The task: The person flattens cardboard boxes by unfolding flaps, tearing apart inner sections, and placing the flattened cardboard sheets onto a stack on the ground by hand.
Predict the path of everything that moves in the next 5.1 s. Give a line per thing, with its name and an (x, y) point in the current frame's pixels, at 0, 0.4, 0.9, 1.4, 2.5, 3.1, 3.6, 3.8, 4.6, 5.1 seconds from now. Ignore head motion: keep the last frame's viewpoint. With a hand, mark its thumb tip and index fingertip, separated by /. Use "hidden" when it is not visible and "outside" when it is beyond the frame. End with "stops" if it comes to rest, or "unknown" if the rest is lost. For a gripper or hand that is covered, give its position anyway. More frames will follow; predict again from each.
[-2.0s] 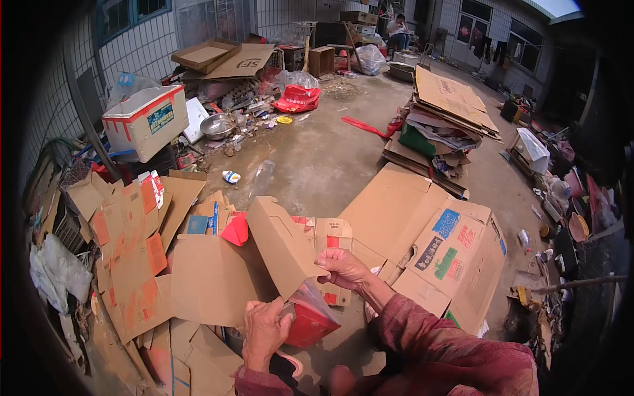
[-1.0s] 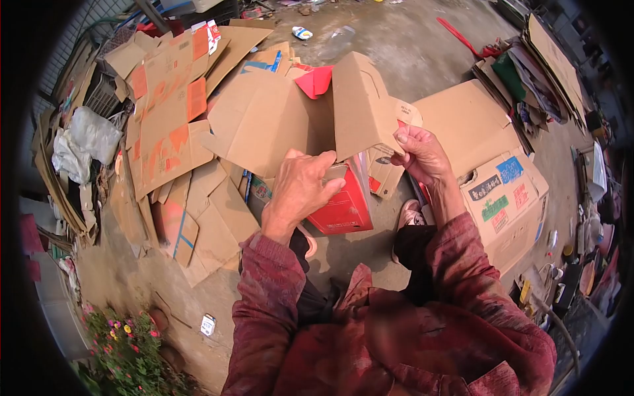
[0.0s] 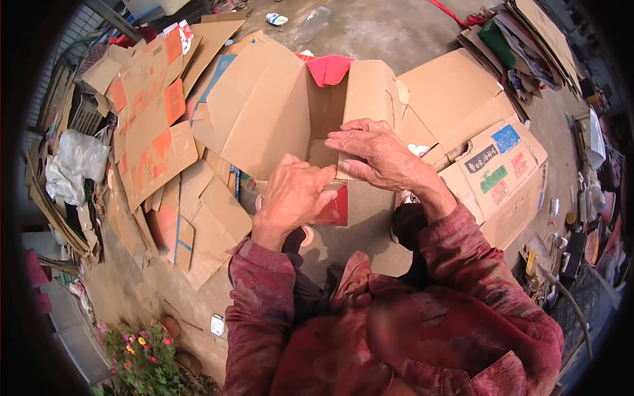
left hand: (331, 193)/(327, 180) (326, 201)/(311, 196) (323, 198)/(312, 189) (322, 198)/(294, 187) (321, 195)/(311, 184) (325, 195)/(311, 191) (321, 194)/(305, 182) (318, 195)/(302, 182) (331, 188)/(318, 145) (326, 180)/(315, 147)
right hand: (347, 167)/(334, 144) (325, 176)/(333, 167) (311, 165)/(322, 166) (308, 150)/(327, 156) (303, 156)/(320, 161) (304, 147)/(321, 153) (305, 141)/(326, 149) (305, 140)/(326, 149) (318, 120)/(335, 133) (316, 122)/(334, 134)

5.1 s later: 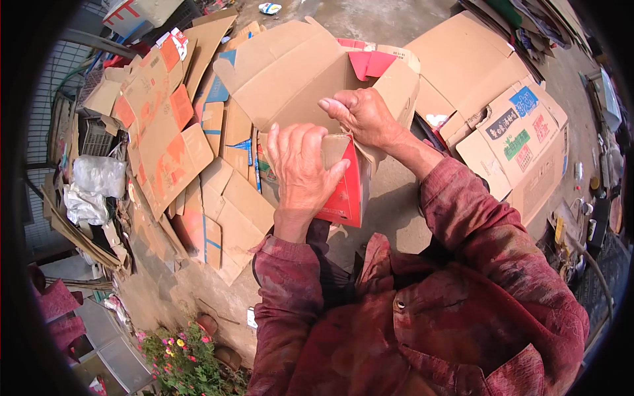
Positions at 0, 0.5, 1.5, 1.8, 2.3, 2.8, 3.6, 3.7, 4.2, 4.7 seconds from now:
red printed cardboard box: (325, 109) (323, 110) (318, 112) (311, 116) (304, 121) (315, 105) (317, 110) (317, 110) (324, 100) (335, 98)
left hand: (342, 163)/(325, 130) (340, 164)/(323, 132) (349, 173)/(319, 138) (339, 187)/(317, 149) (338, 182)/(319, 173) (354, 183)/(336, 182) (345, 173)/(325, 177) (347, 170)/(329, 174) (355, 170)/(338, 175) (367, 173)/(348, 181)

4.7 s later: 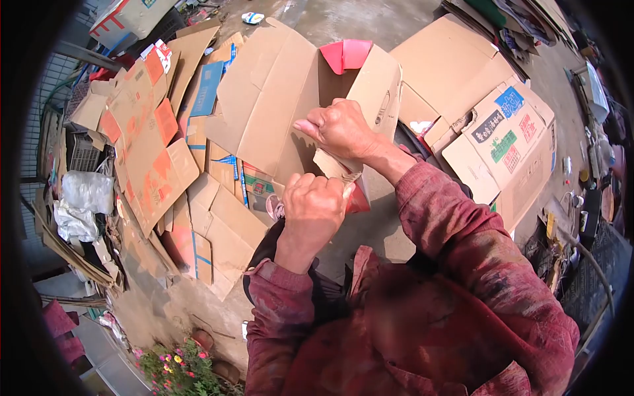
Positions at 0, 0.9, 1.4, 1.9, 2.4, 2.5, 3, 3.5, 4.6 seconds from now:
red printed cardboard box: (317, 114) (320, 146) (294, 157) (289, 171) (293, 164) (300, 157) (294, 180) (283, 166) (307, 145)
left hand: (352, 190)/(334, 198) (294, 184)/(279, 187) (263, 159)/(262, 164) (257, 170)/(256, 172) (231, 162)/(198, 157) (286, 165)/(251, 138) (375, 213)/(348, 184) (361, 209)/(356, 204) (339, 202)/(326, 204)
right hand: (298, 127)/(321, 130) (411, 49)/(409, 71) (389, 135)/(393, 95) (348, 182)/(341, 131) (351, 146)/(365, 139) (341, 153)/(354, 147) (344, 158)/(350, 149) (325, 143)/(337, 138) (347, 114)/(357, 120)

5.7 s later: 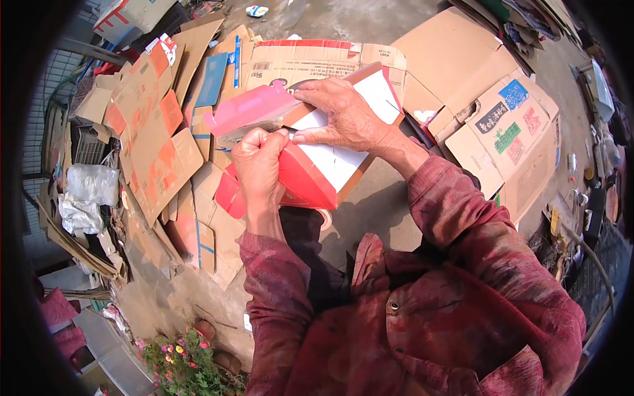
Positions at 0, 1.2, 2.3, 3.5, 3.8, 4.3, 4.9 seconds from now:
red printed cardboard box: (297, 148) (310, 138) (298, 165) (284, 159) (277, 132) (265, 145) (259, 148)
left hand: (284, 130)/(275, 149) (310, 126)/(310, 138) (309, 137)/(302, 153) (312, 127)/(275, 112) (351, 149)/(317, 112) (299, 137)/(285, 110) (284, 135)/(270, 107)
right hand: (300, 142)/(300, 94) (319, 108)/(318, 100) (348, 93)/(332, 86) (335, 102)/(337, 102) (351, 81)/(355, 84) (320, 86)/(339, 79) (328, 160)/(327, 150)

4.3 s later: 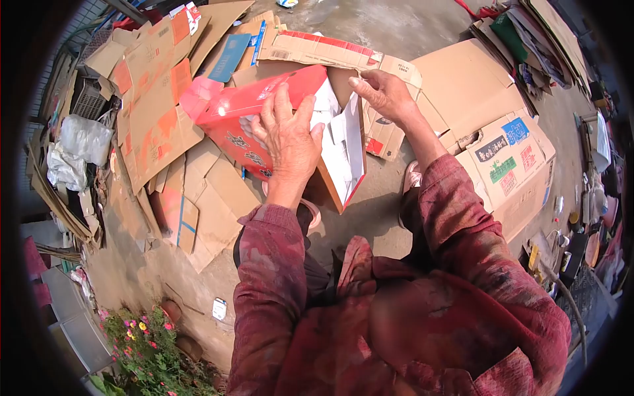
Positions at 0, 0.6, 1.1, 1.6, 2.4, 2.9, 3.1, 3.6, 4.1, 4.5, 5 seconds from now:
red printed cardboard box: (282, 129) (276, 131) (271, 139) (273, 140) (272, 144) (269, 149) (269, 148) (273, 131) (266, 129) stops
left hand: (318, 128)/(313, 98) (304, 122)/(298, 92) (294, 124)/(288, 96) (296, 128)/(291, 99) (296, 130)/(290, 102) (298, 134)/(289, 106) (297, 128)/(288, 104) (293, 125)/(283, 97) (290, 122)/(277, 95) (296, 122)/(284, 95) (300, 123)/(289, 99)
right hand: (350, 84)/(364, 82) (340, 156)/(340, 147) (333, 162)/(327, 149) (329, 159)/(329, 152) (325, 162)/(326, 157) (317, 167)/(318, 162) (317, 168)/(318, 165) (312, 165)/(316, 159) (314, 166)/(311, 159) stops

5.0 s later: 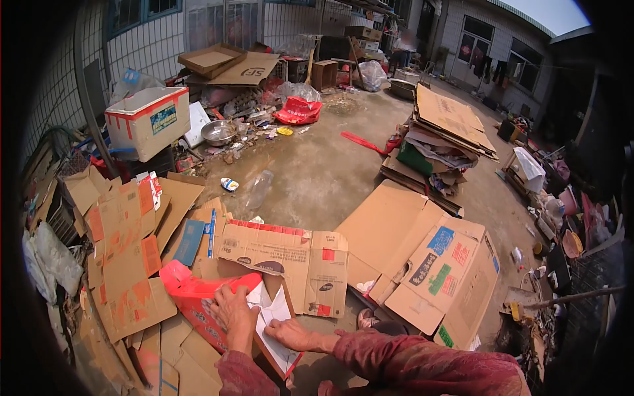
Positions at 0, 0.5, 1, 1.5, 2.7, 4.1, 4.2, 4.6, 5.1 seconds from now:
strip of clear tape: hidden hidden hidden hidden hidden (274, 287) (271, 284) (280, 264) (236, 291)
left hand: (257, 309)/(246, 293) (256, 312)/(247, 292) (251, 306)/(249, 292) (247, 303)/(247, 293) (249, 309)/(246, 288) (254, 316)/(246, 315) (253, 310)/(246, 310) (249, 300)/(243, 299) (242, 295)/(238, 296)
right hand: (276, 334)/(273, 331) (276, 336)/(271, 330) (274, 335)/(273, 333) (274, 342)/(273, 338) (268, 344)/(271, 339) (281, 279)/(290, 283) (282, 277)/(286, 281) (288, 267)/(285, 264) (262, 325)/(252, 318)

